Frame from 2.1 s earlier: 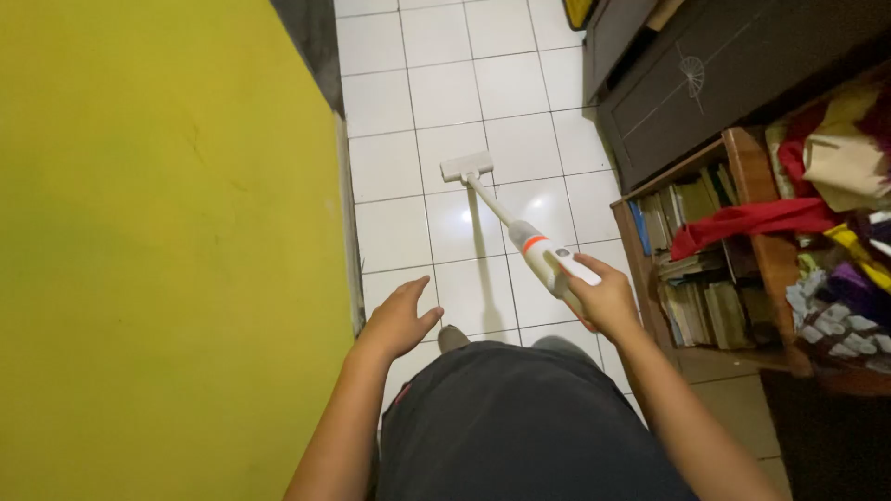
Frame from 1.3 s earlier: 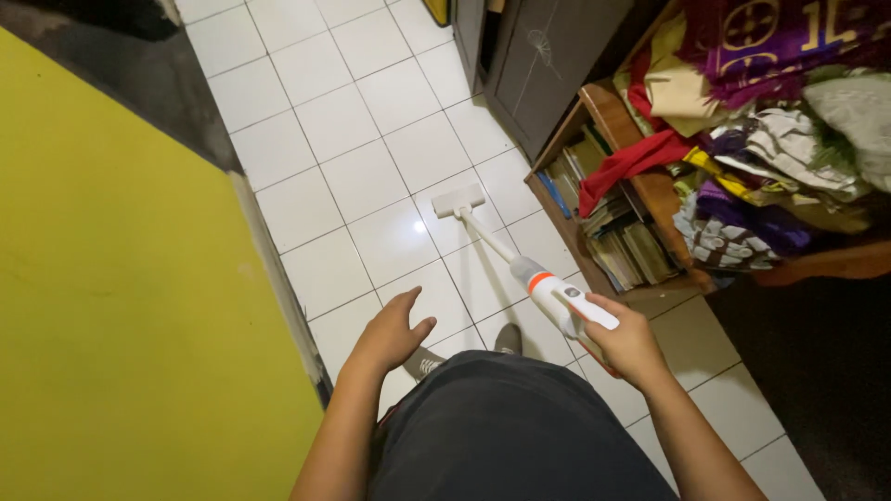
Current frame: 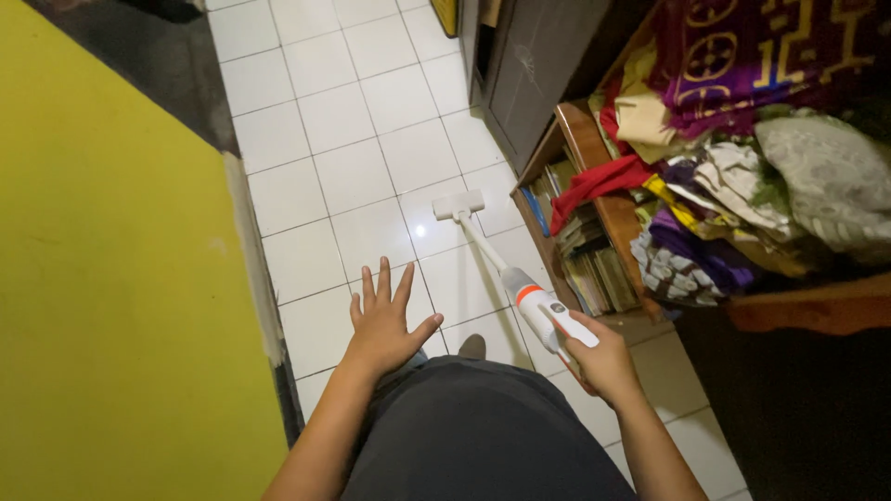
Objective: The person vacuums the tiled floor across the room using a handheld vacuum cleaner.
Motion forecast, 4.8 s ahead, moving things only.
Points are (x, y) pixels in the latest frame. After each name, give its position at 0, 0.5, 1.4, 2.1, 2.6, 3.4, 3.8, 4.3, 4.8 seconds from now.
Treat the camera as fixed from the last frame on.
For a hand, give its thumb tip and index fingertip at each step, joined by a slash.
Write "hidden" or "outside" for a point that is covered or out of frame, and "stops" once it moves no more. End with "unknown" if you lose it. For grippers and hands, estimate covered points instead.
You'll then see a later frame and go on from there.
white handheld stick vacuum cleaner: (526, 292) (511, 247) (486, 145) (490, 150) (467, 154) (473, 140) (462, 151) (487, 147) (464, 151)
left hand: (440, 322)/(411, 266) (429, 281)/(402, 234) (399, 190)/(367, 160) (397, 203)/(371, 168) (399, 201)/(373, 163) (402, 204)/(371, 172) (409, 203)/(377, 171) (415, 206)/(381, 175) (417, 215)/(380, 185)
right hand: (571, 341)/(570, 316) (556, 289)/(555, 266) (529, 157)/(527, 146) (532, 165)/(526, 154) (501, 182)/(495, 166) (515, 152)/(505, 142) (503, 172)/(495, 159) (545, 140)/(527, 134) (514, 158)/(501, 147)

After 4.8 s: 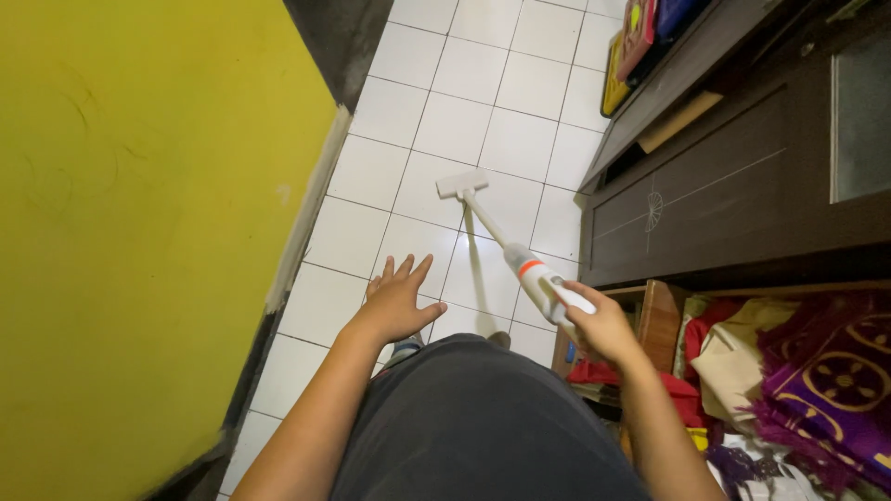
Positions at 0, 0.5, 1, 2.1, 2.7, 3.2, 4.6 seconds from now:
white handheld stick vacuum cleaner: (528, 267) (518, 275) (486, 267) (454, 229) (442, 224) (439, 214) (409, 207)
left hand: (443, 311)/(429, 257) (439, 315)/(426, 261) (404, 301)/(391, 248) (339, 262)/(325, 218) (335, 257)/(317, 215) stops
right hand: (571, 309)/(565, 285) (565, 314)/(556, 288) (530, 303)/(523, 278) (513, 248)/(505, 232) (505, 225)/(499, 216) (498, 219)/(492, 206) (449, 232)/(450, 216)

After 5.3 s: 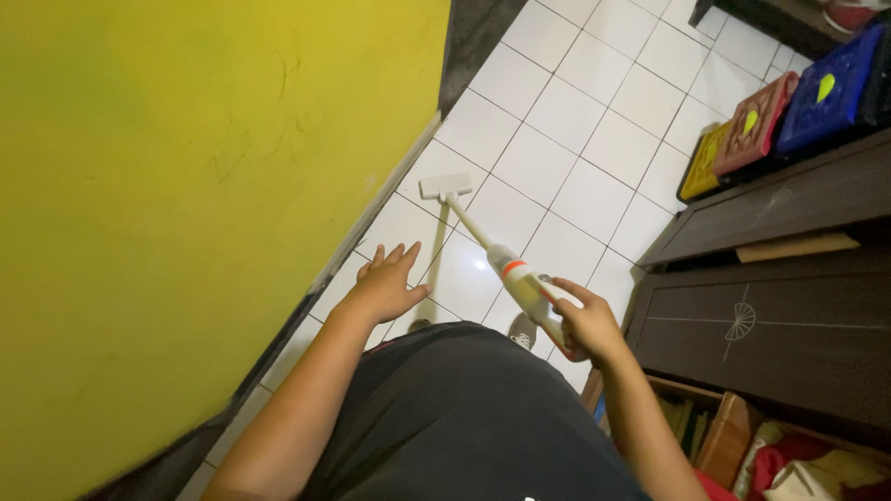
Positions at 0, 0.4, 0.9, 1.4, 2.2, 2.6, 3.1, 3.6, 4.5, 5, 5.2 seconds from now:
white handheld stick vacuum cleaner: (511, 267) (489, 251) (497, 268) (475, 252) (490, 227) (532, 252) (598, 341) (654, 308) (728, 293) (740, 272) (734, 282)
left hand: (427, 291)/(416, 241) (428, 291)/(415, 242) (404, 301)/(387, 256) (410, 297)/(394, 250) (409, 291)/(392, 247) (414, 293)/(399, 248) (468, 307)/(472, 258) (563, 274)/(570, 232) (690, 239)/(695, 202) (682, 244)/(686, 208) (679, 248)/(686, 211)
right hand: (560, 303)/(552, 282) (521, 289)/(519, 268) (549, 298)/(544, 275) (514, 287)/(517, 265) (517, 259)/(524, 243) (567, 293)/(571, 273) (623, 403)/(632, 385) (666, 363)/(677, 350) (742, 347)/(745, 335) (748, 321)/(752, 310) (747, 334)/(749, 322)

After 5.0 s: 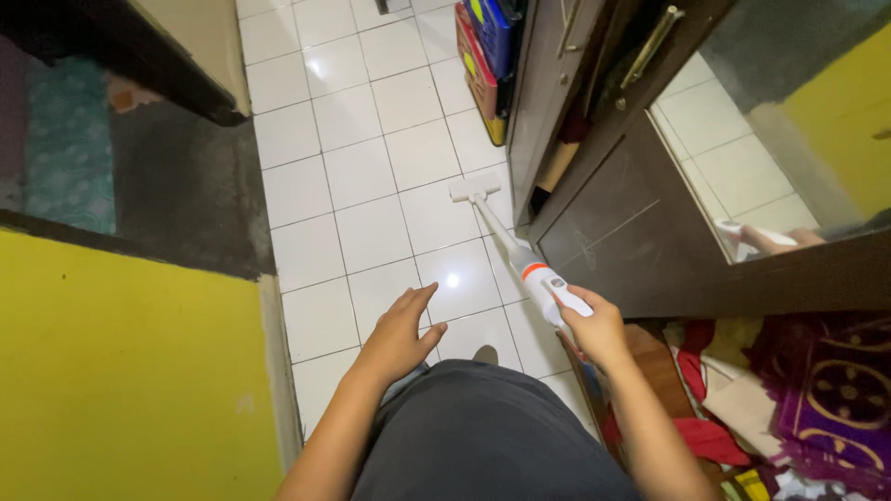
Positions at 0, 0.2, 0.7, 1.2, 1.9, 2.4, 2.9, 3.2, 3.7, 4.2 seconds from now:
white handheld stick vacuum cleaner: (533, 270) (534, 284) (546, 290) (527, 291) (519, 302) (520, 315) (513, 306) (488, 293) (496, 317) (479, 307)
left hand: (445, 325)/(433, 285) (447, 328)/(436, 286) (448, 344)/(435, 303) (459, 362)/(441, 323) (479, 364)/(452, 303) (478, 358)/(453, 302) (430, 365)/(402, 311) (411, 377)/(380, 324) (411, 372)/(381, 323) (409, 380)/(377, 333)
right hand: (565, 310)/(568, 289) (570, 324)/(572, 302) (593, 327)/(588, 306) (570, 324)/(561, 302) (570, 329)/(557, 309) (568, 355)/(554, 330) (570, 328)/(555, 308) (533, 317)/(525, 297) (560, 337)/(543, 315) (534, 325)/(522, 305)

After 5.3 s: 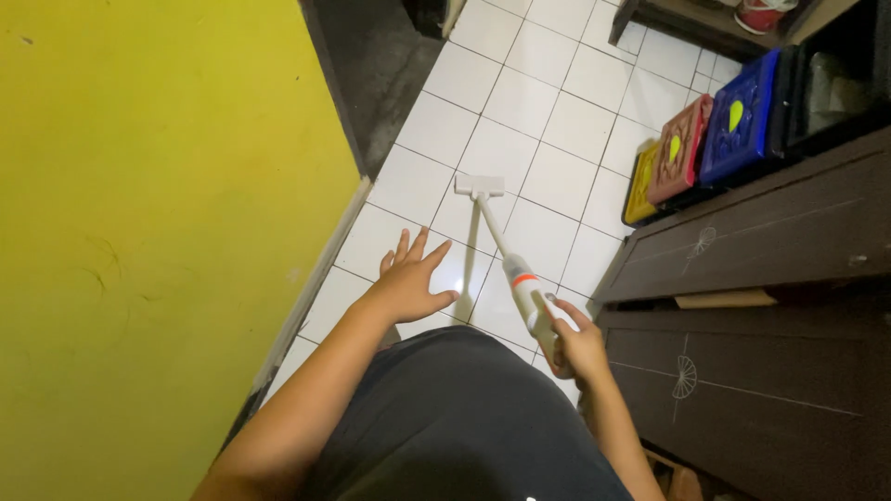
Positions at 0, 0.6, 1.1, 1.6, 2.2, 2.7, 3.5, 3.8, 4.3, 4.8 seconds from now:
white handheld stick vacuum cleaner: (522, 280) (518, 299) (476, 263) (470, 292) (444, 262) (452, 287) (424, 276) (399, 262) (399, 229) (457, 277)
left hand: (453, 301)/(448, 243) (442, 295)/(440, 237) (400, 284)/(393, 229) (387, 284)/(381, 229) (370, 287)/(361, 236) (354, 297)/(343, 244) (308, 305)/(298, 257) (304, 290)/(294, 241) (290, 289)/(279, 241) (352, 274)/(351, 225)
right hand: (558, 324)/(556, 305) (567, 348)/(557, 322) (511, 302)/(507, 283) (523, 335)/(514, 312) (488, 294)/(480, 281) (507, 319)/(497, 304) (470, 307)/(469, 292) (437, 301)/(444, 279) (431, 265)/(438, 244) (490, 326)/(498, 301)

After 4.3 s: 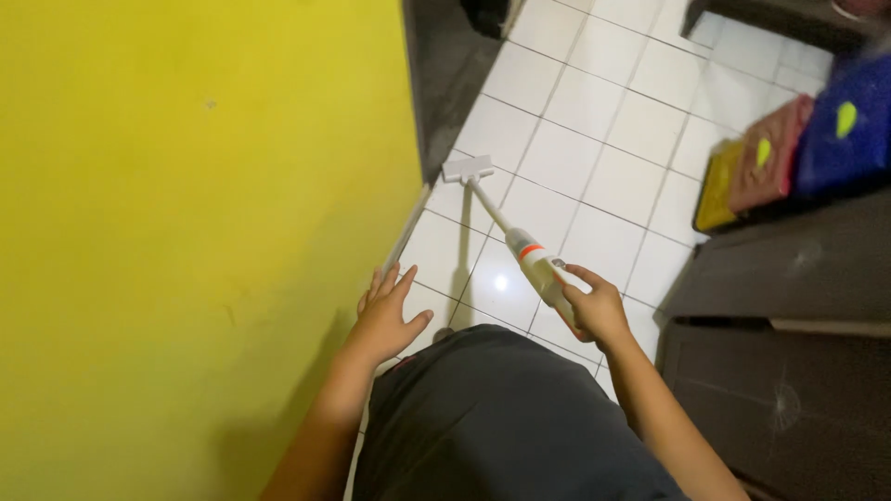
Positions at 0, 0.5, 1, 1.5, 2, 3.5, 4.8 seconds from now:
white handheld stick vacuum cleaner: (528, 252) (595, 302) (621, 283) (622, 290) (612, 265) (602, 201) (555, 144)
left hand: (430, 315)/(413, 267) (495, 301)/(487, 251) (541, 312)/(531, 261) (535, 302)/(525, 251) (545, 251)/(540, 201) (503, 231)/(485, 189) (465, 202)/(449, 160)
right hand: (569, 290)/(567, 267) (641, 354)/(638, 326) (654, 332)/(648, 307) (667, 338)/(658, 311) (656, 309)/(649, 289) (648, 233)/(638, 216) (580, 161)/(578, 152)

